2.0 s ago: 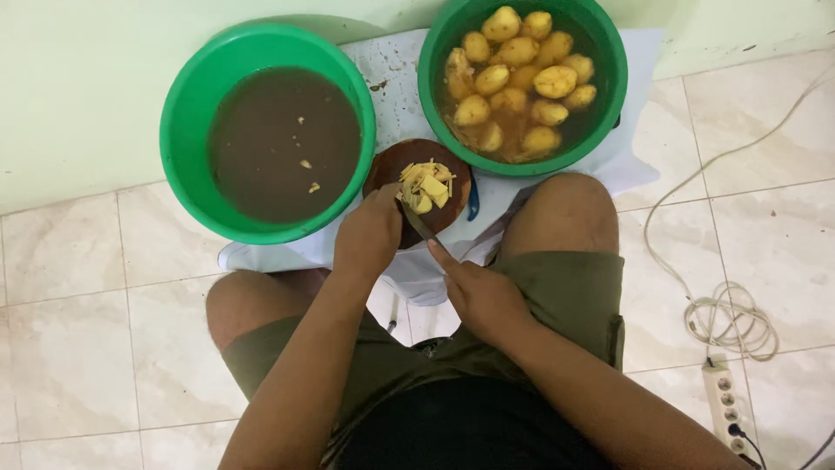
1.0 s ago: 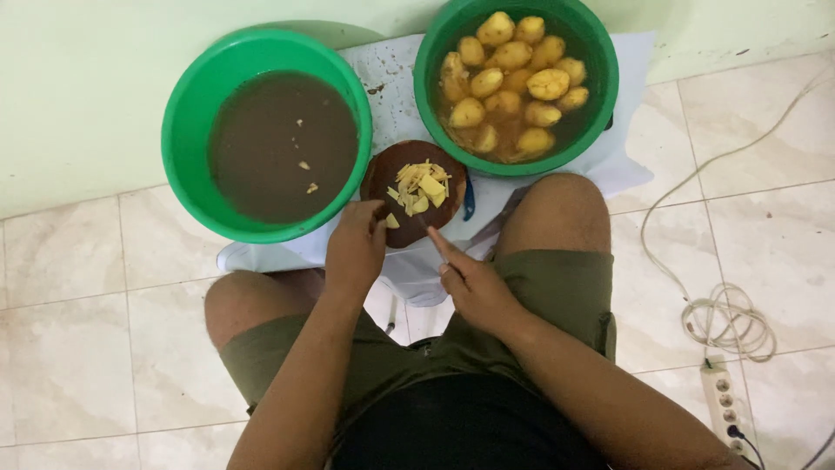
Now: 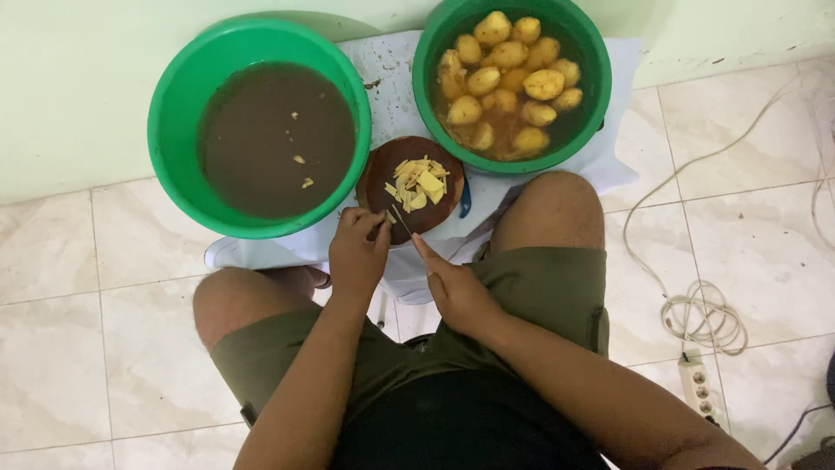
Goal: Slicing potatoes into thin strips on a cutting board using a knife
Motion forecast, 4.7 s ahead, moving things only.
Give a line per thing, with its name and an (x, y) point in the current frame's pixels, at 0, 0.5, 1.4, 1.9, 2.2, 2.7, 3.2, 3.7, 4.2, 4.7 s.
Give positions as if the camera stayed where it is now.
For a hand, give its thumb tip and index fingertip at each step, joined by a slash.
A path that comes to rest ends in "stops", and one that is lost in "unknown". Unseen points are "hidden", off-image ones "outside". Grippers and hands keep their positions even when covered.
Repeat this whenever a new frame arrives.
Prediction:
kitchen knife: (410, 231) (406, 235) (403, 237) (402, 238) (402, 238) (418, 217) (425, 221) (474, 209) (451, 219) (408, 237)
small potato slice: (390, 217) (390, 216) (388, 217) (386, 217) (386, 219) (400, 196) hidden hidden hidden hidden
left hand: (385, 224)/(384, 217) (385, 224)/(383, 219) (382, 226)/(381, 221) (381, 224)/(378, 220) (380, 225)/(378, 222) (393, 198)/(395, 193) (391, 202)/(400, 182) (423, 207)/(420, 201) (380, 223)/(392, 212) (387, 227)/(389, 219)
right hand: (436, 273)/(413, 234) (434, 275)/(412, 238) (432, 281)/(410, 240) (432, 280)/(407, 242) (429, 279)/(407, 241) (438, 255)/(422, 220) (452, 271)/(433, 235) (483, 248)/(476, 207) (462, 253)/(452, 212) (438, 279)/(414, 242)

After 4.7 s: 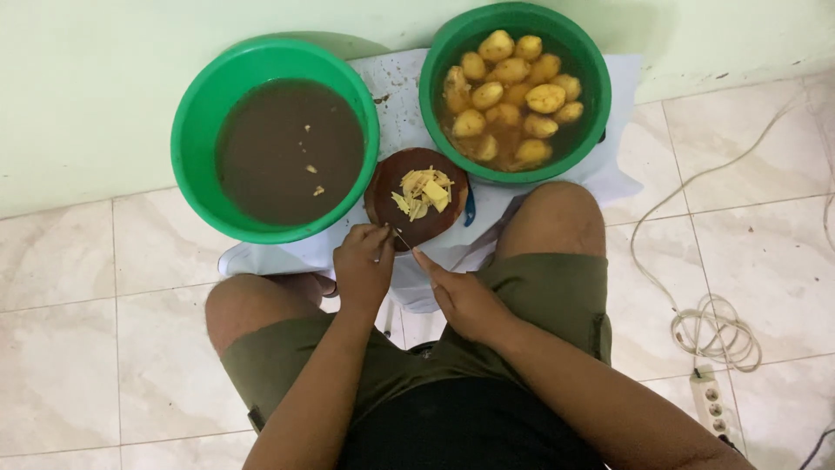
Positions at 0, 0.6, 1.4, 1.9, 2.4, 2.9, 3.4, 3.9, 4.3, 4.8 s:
kitchen knife: (410, 247) (410, 244) (411, 243) (405, 246) (403, 248) (422, 241) (458, 224) (464, 225) stops
left hand: (389, 238)/(391, 230) (389, 235)/(389, 224) (387, 236)/(385, 230) (387, 238)/(384, 236) (384, 235)/(384, 232) (395, 228)/(392, 225) (428, 233)/(424, 225) (417, 220)/(413, 205) (423, 216)/(417, 202) (424, 199)/(424, 196)
right hand: (439, 288)/(415, 251) (441, 283)/(415, 249) (437, 283)/(416, 248) (433, 287)/(409, 250) (434, 287)/(412, 253) (442, 274)/(425, 237) (470, 250)/(463, 210) stops

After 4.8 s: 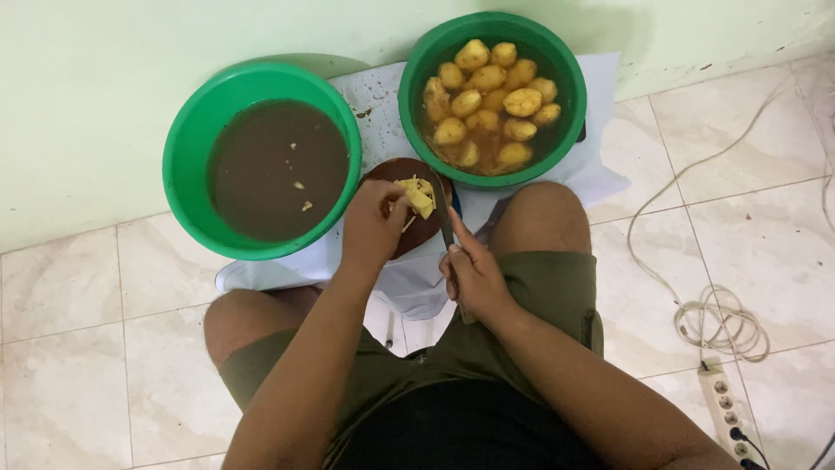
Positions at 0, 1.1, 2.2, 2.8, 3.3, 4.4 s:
kitchen knife: (446, 225) (405, 241) (397, 242) (407, 246) (395, 245) (397, 249)
small potato slice: (394, 204) (382, 223) stops
left hand: (405, 202)/(404, 199) (378, 242)/(372, 228) (382, 237)/(380, 229) stops
right hand: (457, 250)/(450, 210) (428, 279)/(409, 242) (428, 277)/(403, 244) (441, 280)/(415, 253) (425, 279)/(399, 250) (426, 280)/(401, 251)

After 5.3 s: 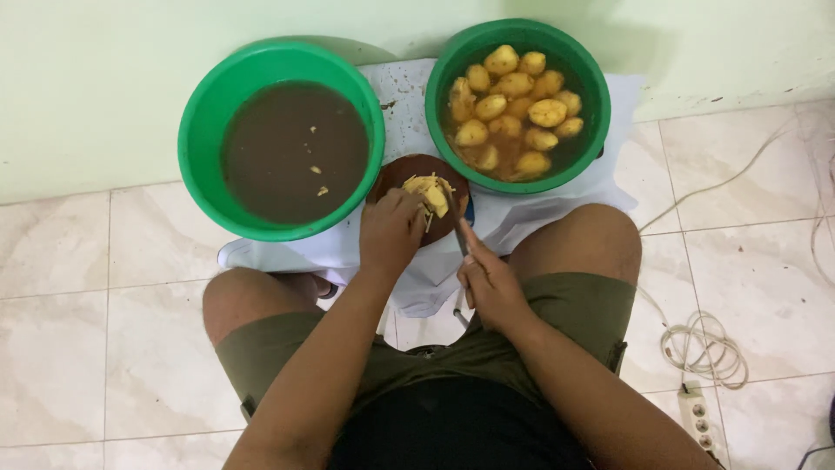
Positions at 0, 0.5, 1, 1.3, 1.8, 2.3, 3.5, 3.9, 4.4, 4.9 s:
kitchen knife: (461, 235) (482, 221) (434, 241) (417, 243) (409, 243) stops
left hand: (421, 207)/(422, 202) (430, 198)/(430, 194) (381, 234)/(377, 226) (389, 235)/(380, 219) (389, 232)/(383, 221) (392, 233)/(384, 224) (389, 229)/(383, 219) (389, 228)/(385, 217) stops
right hand: (473, 260)/(461, 221) (492, 255)/(488, 216) (454, 276)/(435, 241) (441, 280)/(423, 246) (437, 282)/(417, 248) (430, 277)/(410, 243) stops

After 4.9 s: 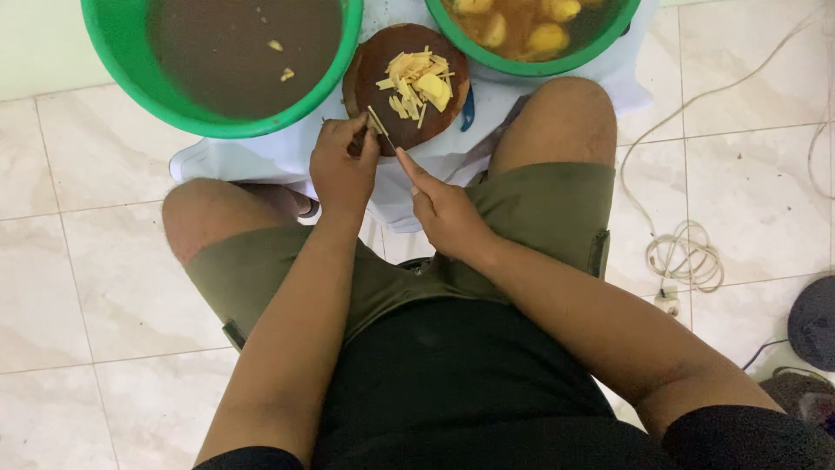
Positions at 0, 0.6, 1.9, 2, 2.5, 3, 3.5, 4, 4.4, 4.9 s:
kitchen knife: (394, 148) (391, 147) (424, 139) (433, 140) (430, 138) (432, 139) (419, 142) (404, 146) stops
potato slice: (374, 124) (373, 122) (399, 108) (401, 108) hidden hidden hidden hidden hidden hidden
left hand: (373, 134)/(368, 118) (371, 133)/(367, 126) (392, 114)/(390, 110) (386, 100)/(390, 95) (434, 84)/(436, 84) (433, 84)/(433, 75) (368, 134)/(364, 130) (384, 141)/(371, 123) stops
right hand: (422, 192)/(399, 148) (420, 188)/(395, 144) (436, 173)/(423, 131) (441, 169)/(428, 122) (443, 183)/(430, 135) (447, 180)/(435, 140) (439, 184)/(420, 140) (432, 191)/(408, 147) stops

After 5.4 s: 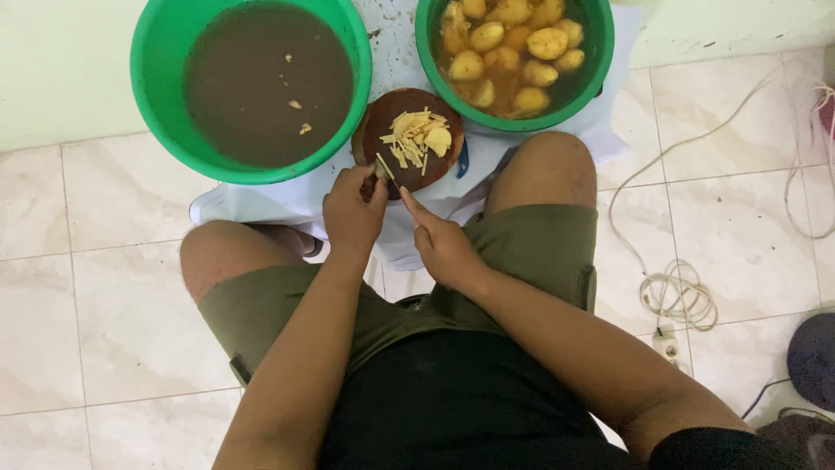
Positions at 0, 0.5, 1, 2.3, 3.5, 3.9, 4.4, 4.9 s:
kitchen knife: (398, 187) (395, 188) (395, 187) (395, 191) (419, 191) (436, 184) (468, 171) (469, 168)
potato slice: (382, 168) (380, 169) (380, 168) (379, 169) (398, 154) hidden hidden hidden
left hand: (382, 181)/(373, 172) (381, 181)/(373, 171) (381, 180)/(373, 169) (379, 184)/(371, 172) (392, 181)/(396, 168) (401, 142)/(393, 141) (441, 150)/(444, 136) (429, 152)/(424, 148)
right hand: (424, 229)/(403, 189) (421, 230)/(401, 192) (420, 229)/(400, 190) (420, 229)/(401, 194) (434, 220)/(423, 181) (452, 218)/(443, 177) (476, 204)/(477, 161) (475, 201)/(478, 159)

